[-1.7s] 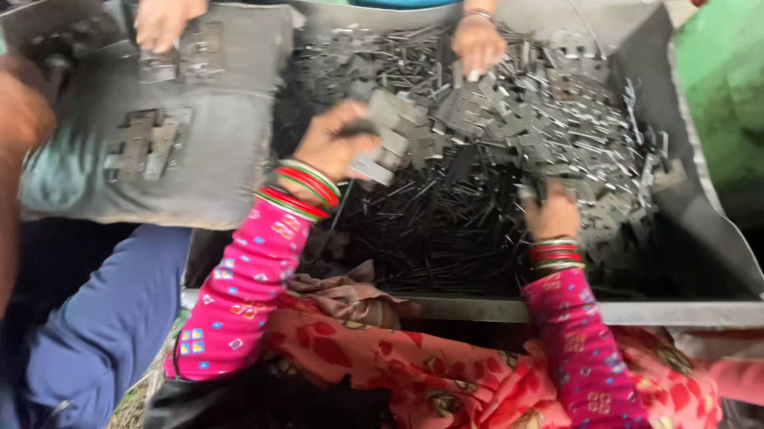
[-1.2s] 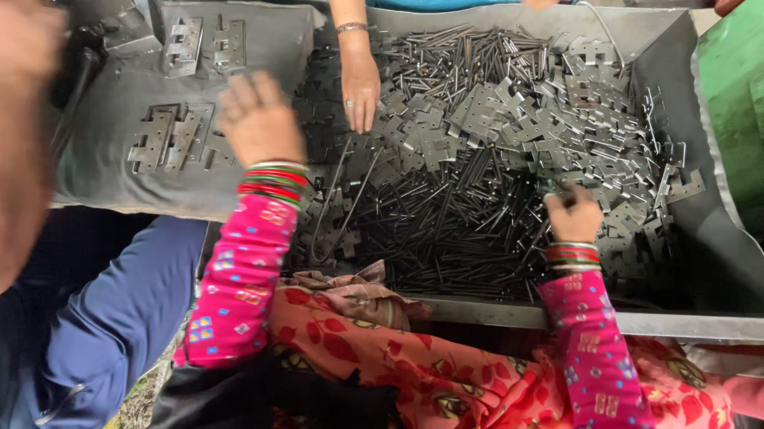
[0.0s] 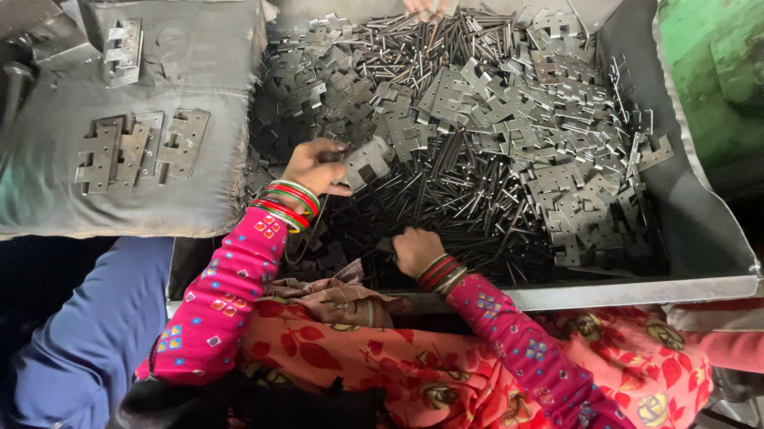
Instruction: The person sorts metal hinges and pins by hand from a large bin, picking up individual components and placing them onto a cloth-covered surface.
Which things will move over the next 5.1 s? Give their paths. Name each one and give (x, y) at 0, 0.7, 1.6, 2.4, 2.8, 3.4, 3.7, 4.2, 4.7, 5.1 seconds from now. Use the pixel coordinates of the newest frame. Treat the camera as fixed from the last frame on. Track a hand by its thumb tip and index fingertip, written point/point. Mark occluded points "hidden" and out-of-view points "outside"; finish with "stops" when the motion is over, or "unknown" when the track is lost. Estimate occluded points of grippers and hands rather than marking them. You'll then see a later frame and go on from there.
steel hinge: (364, 164) (436, 187) hidden hidden hidden hidden hidden hidden hidden hidden
steel hinge: hidden hidden (426, 194) (115, 105) (144, 147) hidden hidden hidden hidden hidden
steel hinge: hidden hidden hidden hidden hidden hidden (381, 210) (435, 251) (447, 228) (236, 109)
left hand: (344, 170)/(345, 151) (438, 207)/(436, 187) (410, 203)/(413, 192) (109, 138)/(96, 126) (241, 126)/(232, 118) (330, 230)/(329, 229) (370, 202)/(366, 196) (434, 249)/(443, 226) (450, 236)/(443, 210) (243, 134)/(236, 129)
right hand: (395, 253)/(404, 246) (491, 210)/(468, 205) (560, 231)/(567, 221) (439, 281)/(440, 257) (439, 280)/(440, 258) (453, 244)/(458, 234) (471, 229)/(470, 224) (531, 223)/(508, 210) (466, 215)/(440, 216) (533, 221)/(557, 211)

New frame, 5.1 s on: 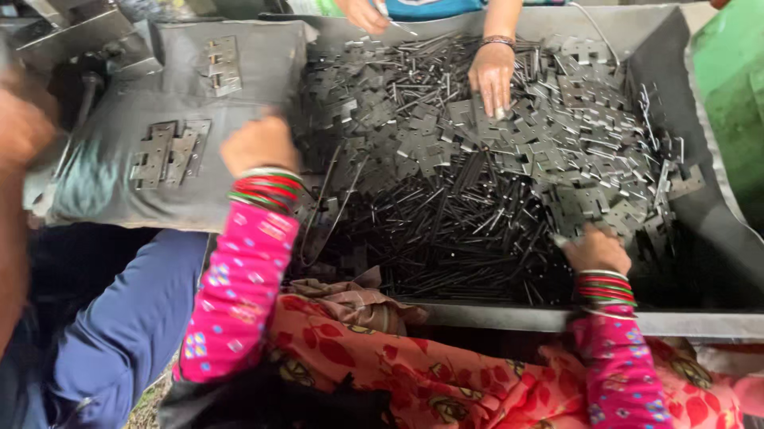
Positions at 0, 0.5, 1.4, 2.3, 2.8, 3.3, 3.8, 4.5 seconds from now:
steel hinge: (272, 117) (232, 147) hidden hidden hidden hidden hidden hidden
steel hinge: hidden hidden hidden hidden (405, 194) (405, 209) (445, 204) (195, 149)
left hand: (278, 140)/(271, 135) (383, 156)/(369, 147) (362, 213)/(360, 212) (348, 208)/(349, 207) (391, 183)/(398, 168) (400, 211)/(400, 198) (438, 212)/(440, 195) (261, 154)/(245, 140)
right hand: (556, 240)/(582, 230) (565, 239)/(581, 232) (454, 257)/(463, 245) (473, 246)/(479, 239) (548, 232)/(533, 228) (514, 234)/(504, 226) (465, 215)/(455, 201) (369, 216)/(365, 191)

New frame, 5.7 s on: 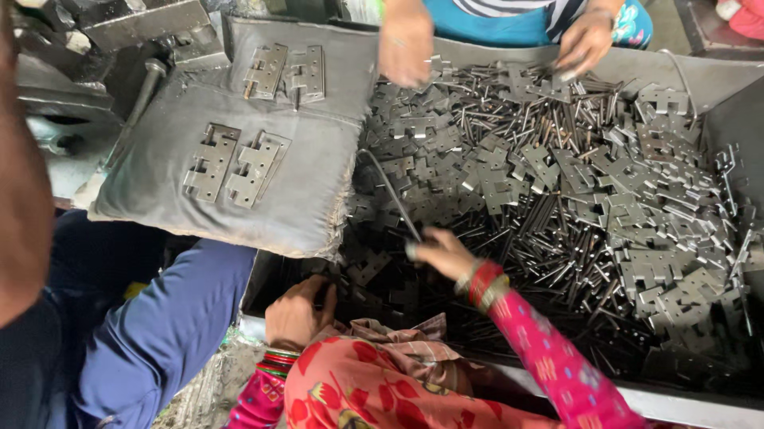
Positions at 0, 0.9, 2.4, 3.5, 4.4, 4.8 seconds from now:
U-shaped wire rake: (392, 197) (423, 244) hidden (567, 339) (713, 278) outside
left hand: (332, 289)/(323, 283) (328, 287)/(319, 281) (308, 286)/(305, 259) (246, 190)/(258, 184) (578, 280)/(586, 260) (673, 268)/(691, 227)
right hand: (410, 252)/(412, 241) (480, 251)/(460, 219) (367, 278)/(358, 265) (592, 327)/(562, 292) (687, 350)/(708, 360) (743, 362)/(753, 370)

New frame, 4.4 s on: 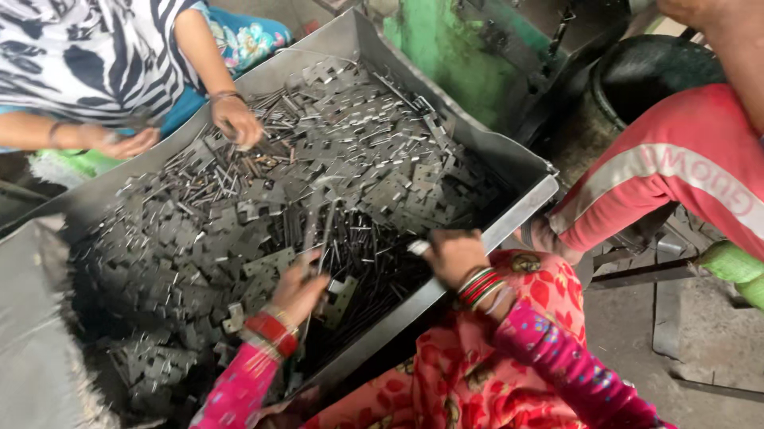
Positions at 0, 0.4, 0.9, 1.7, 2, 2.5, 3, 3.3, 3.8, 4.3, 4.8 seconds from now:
U-shaped wire rake: (316, 232) (417, 163) (422, 224) (360, 241) (322, 250) (203, 286) (190, 344) stops
steel hinge: hidden hidden hidden hidden hidden hidden (393, 237) (409, 224) (241, 289) (273, 283) outside
left hand: (323, 271)/(323, 249) (404, 192)/(389, 159) (386, 242)/(389, 218) (314, 301)/(322, 251) (294, 307)/(291, 263) (215, 313)/(187, 307) (304, 300)/(295, 276) (301, 303)/(295, 296) (223, 281)/(219, 271) (284, 279)/(281, 268) (18, 379)/(22, 387)
right hand: (416, 252)/(432, 246) (439, 233)/(451, 231) (448, 232)/(456, 226) (456, 226)/(460, 216) (452, 223)/(459, 218) (405, 250)/(408, 235) (396, 225)/(390, 220) (403, 219)/(394, 204) (322, 228)/(320, 224) (359, 243)/(355, 247) (359, 269)/(366, 253)

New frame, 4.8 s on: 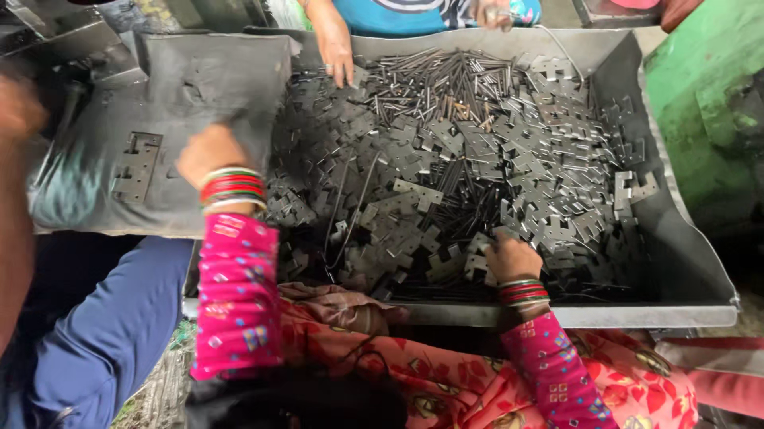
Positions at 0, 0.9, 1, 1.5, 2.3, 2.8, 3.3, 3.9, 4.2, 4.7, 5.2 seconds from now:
steel hinge: hidden (551, 233) (554, 233) (426, 196) (414, 168) (464, 241) (232, 119) (212, 156) stops
steel hinge: hidden hidden hidden hidden hidden hidden hidden (558, 245) (510, 223) (430, 186) (474, 247)
left hand: (233, 141)/(230, 148) (420, 224)/(421, 217) (418, 214)/(416, 206) (421, 186)/(423, 179) (410, 159)/(414, 155) (455, 249)/(444, 226) (220, 136)/(212, 132) (413, 234)/(404, 228) (422, 231)/(414, 221) (415, 145)/(427, 176) (477, 255)/(466, 236)
right hand: (483, 245)/(497, 237) (566, 237)/(553, 237) (585, 239)/(578, 231) (477, 261)/(468, 244) (520, 245)/(516, 234) (484, 230)/(452, 231) (479, 271)/(480, 252) (549, 241)/(538, 233) (441, 286)/(443, 277) (477, 260)/(477, 249) (491, 241)/(474, 239)

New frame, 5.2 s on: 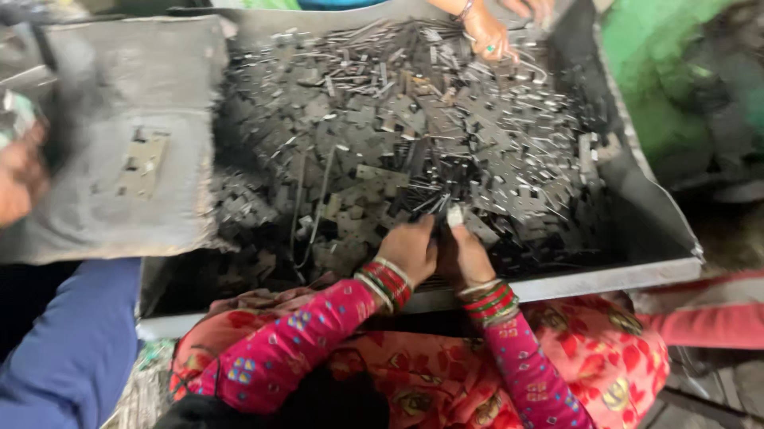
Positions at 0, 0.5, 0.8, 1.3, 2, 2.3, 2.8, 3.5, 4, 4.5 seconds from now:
steel hinge: (439, 226) (97, 163) hidden hidden hidden hidden hidden hidden hidden hidden
steel hinge: hidden hidden hidden hidden (452, 151) (451, 235) (129, 119) (127, 140) (127, 140) hidden
notched steel hinge leaf: hidden hidden hidden hidden hidden hidden hidden (565, 223) (417, 199) (391, 155)
left hand: (442, 236)/(430, 216) (79, 161)/(72, 161) (293, 142)/(287, 138) (409, 244)/(409, 241) (404, 158)/(409, 152) (444, 248)/(432, 229) (142, 131)/(147, 145) (398, 217)/(395, 212) (397, 159)/(403, 175) (380, 156)/(383, 145)
right hand: (456, 218)/(439, 217) (448, 235)/(451, 215) (461, 217)/(459, 207) (477, 218)/(477, 215) (536, 207)/(532, 202) (456, 220)/(441, 217) (462, 202)/(470, 191) (564, 214)/(551, 199) (447, 233)/(439, 221) (517, 206)/(509, 205)

